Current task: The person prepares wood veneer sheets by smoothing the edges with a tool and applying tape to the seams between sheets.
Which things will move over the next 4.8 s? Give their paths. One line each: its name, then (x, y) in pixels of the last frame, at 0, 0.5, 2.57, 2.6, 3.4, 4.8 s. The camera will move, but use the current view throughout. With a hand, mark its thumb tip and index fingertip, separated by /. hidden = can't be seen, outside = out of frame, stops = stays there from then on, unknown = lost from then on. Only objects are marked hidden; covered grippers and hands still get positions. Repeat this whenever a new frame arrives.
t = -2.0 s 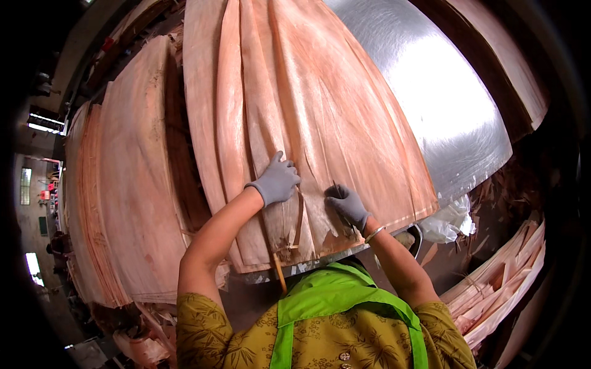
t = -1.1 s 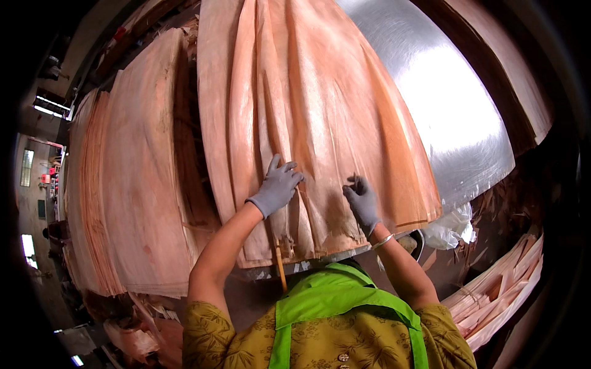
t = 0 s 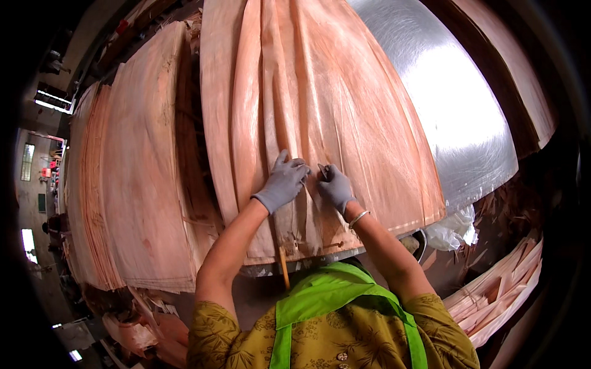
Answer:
small dark knife: (324, 172) (330, 181) (302, 171) (303, 172) (294, 174) (299, 173)
left hand: (301, 181)/(307, 171) (282, 190)/(288, 190) (283, 181)/(291, 180) (284, 181)/(291, 180) (281, 180)/(289, 178) (273, 185)/(282, 187)
right hand: (321, 178)/(326, 174) (327, 187)/(329, 179) (298, 178)/(296, 169) (297, 179)/(296, 171) (290, 179)/(299, 174) (296, 179)/(298, 172)

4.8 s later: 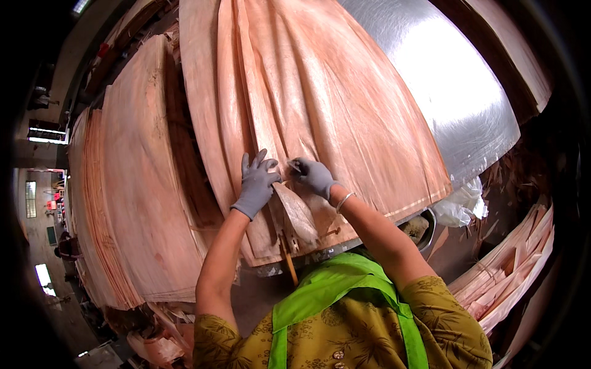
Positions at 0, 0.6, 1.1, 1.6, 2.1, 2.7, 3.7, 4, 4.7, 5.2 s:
large split wood veneer sheet: (319, 115) (318, 114) (315, 112) (307, 86) (311, 98) (309, 102) (316, 109) (319, 101) (313, 116) (305, 106)
long bamboo stick: (290, 265) (290, 265) (290, 265) (290, 265) (290, 265) (290, 265) (279, 265) (276, 265) (239, 297) (251, 272)
small dark knife: (295, 167) (288, 174) (287, 172) (286, 174) (289, 176) (298, 172) (360, 205) (360, 204) (339, 219) (323, 231)
left hand: (269, 183)/(278, 183) (270, 178)/(276, 177) (272, 178)/(277, 175) (272, 177)/(276, 171) (273, 180)/(277, 178) (287, 183)/(286, 180) (295, 246)/(279, 236) (276, 252)/(266, 237) (237, 275)/(234, 262) (251, 251)/(237, 234)
right hand: (292, 173)/(293, 166) (284, 181)/(289, 177) (284, 179)/(289, 177) (288, 180)/(289, 176) (287, 180)/(290, 178) (293, 179)/(297, 173) (349, 189)/(343, 192) (349, 189)/(343, 191) (316, 227)/(303, 218) (325, 230)/(322, 226)

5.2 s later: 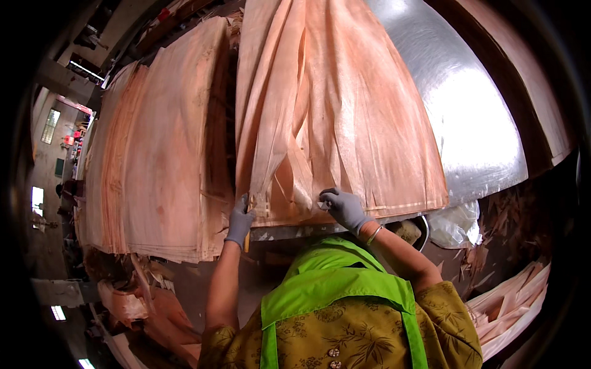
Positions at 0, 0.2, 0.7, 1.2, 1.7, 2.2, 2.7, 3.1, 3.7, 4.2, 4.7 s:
small dark knife: (324, 204) (328, 203) (325, 204) (317, 206) (321, 209) (319, 212) (324, 212) (323, 213) (342, 214) (338, 209) (326, 202)
left hand: (254, 209)/(247, 191) (281, 198)/(282, 177) (298, 203)/(298, 197) (299, 202)/(299, 197) (304, 191)/(307, 186) (312, 153)/(318, 145) (307, 146)/(308, 147) (302, 173)/(302, 174) (306, 203)/(304, 195) (302, 204)/(303, 199) (306, 196)/(307, 193)
right hand: (326, 205)/(324, 199) (329, 206)/(327, 198) (325, 206)/(322, 198) (319, 210)/(315, 198) (323, 210)/(321, 205) (322, 215)/(319, 207) (328, 214)/(325, 206) (325, 217)/(324, 206) (339, 213)/(341, 198) (329, 210)/(331, 205) (311, 197)/(312, 203)

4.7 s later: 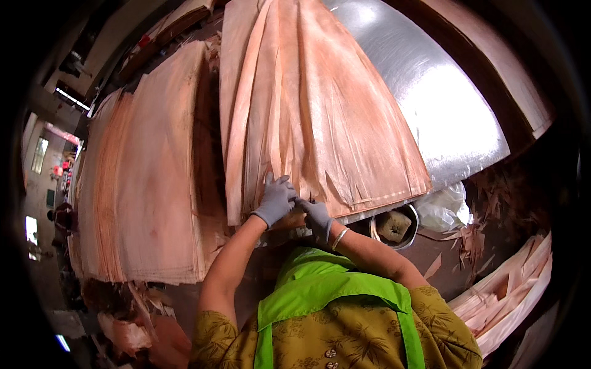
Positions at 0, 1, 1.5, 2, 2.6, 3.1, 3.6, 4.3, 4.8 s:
large split wood veneer sheet: (314, 106) (301, 107) (303, 113) (278, 92) (276, 94) (277, 112) (267, 118) (229, 112) (223, 110)
long bamboo stick: (246, 242) (246, 242) (246, 242) (264, 226) (275, 227) (327, 228) (337, 212) (354, 176) (350, 206)
small dark knife: (311, 202) (325, 196) (356, 221) (279, 181) (303, 184) (317, 167) (332, 155) (339, 98) (347, 138)
left hand: (292, 201)/(293, 198) (293, 202)/(292, 199) (240, 231)/(228, 222) (262, 242)/(263, 235) (289, 239)/(284, 233) (321, 257)/(329, 239) (273, 245)/(281, 248) (237, 222)/(244, 217) (205, 211)/(213, 207)
right hand: (297, 199)/(298, 205) (313, 194)/(311, 196) (344, 223)/(342, 220) (276, 185)/(272, 183) (294, 188)/(294, 190) (305, 176)/(323, 164) (321, 156)/(327, 155) (330, 112)/(340, 118) (334, 146)/(339, 151)

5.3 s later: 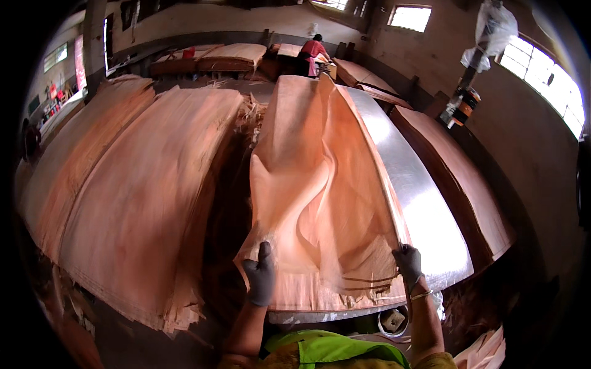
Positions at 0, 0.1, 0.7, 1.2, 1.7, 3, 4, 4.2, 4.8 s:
large split wood veneer sheet: (323, 189) (336, 186) (448, 215) (443, 204) (417, 195) (396, 218) (438, 215) (440, 216) (466, 227)
long bamboo stick: (406, 291) (414, 290) (448, 240) (455, 225) (450, 214) hidden (458, 272) (461, 267) (465, 252)
left hand: (264, 245)/(269, 245) (279, 246)/(278, 240) (398, 308)/(392, 297) (373, 287)/(368, 281) (365, 282)/(365, 280) (401, 267)/(397, 271) (404, 288)/(408, 291) (405, 287)/(410, 290) (442, 291)/(438, 286)
right hand: (394, 251)/(398, 256) (402, 251)/(406, 255) (445, 270)/(445, 272) (454, 260)/(455, 262) (451, 253)/(451, 256) (448, 282)/(447, 284) (458, 305)/(461, 307) (462, 303)/(464, 304) (463, 311)/(464, 314)

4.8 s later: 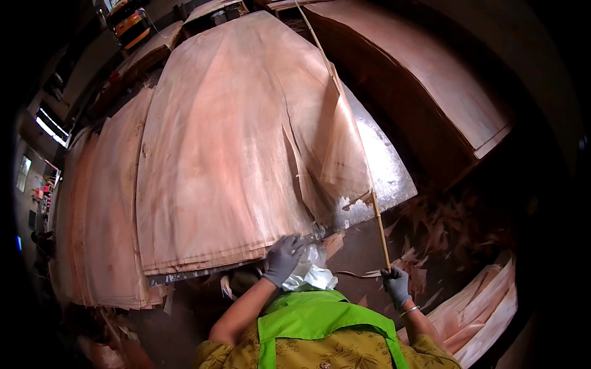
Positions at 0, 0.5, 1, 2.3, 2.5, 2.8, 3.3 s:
large split wood veneer sheet: (249, 148) (268, 146) (271, 148) (262, 158) stops
long bamboo stick: (367, 166) (383, 136) (357, 141) (270, 260) (270, 260) hidden hidden
small dark knife: hidden hidden hidden (287, 263) (331, 285) (352, 355) outside
left hand: (304, 247)/(297, 237) (320, 224)/(317, 202) (282, 211)/(277, 201) (265, 210)/(269, 206) (208, 214)/(206, 208) (231, 203)/(223, 194) (338, 215)/(337, 200)
right hand: (383, 271)/(385, 277) (400, 283)/(403, 287) (392, 284)/(397, 288) (293, 267)/(297, 258) (331, 294)/(333, 285) (349, 356)/(351, 352) outside

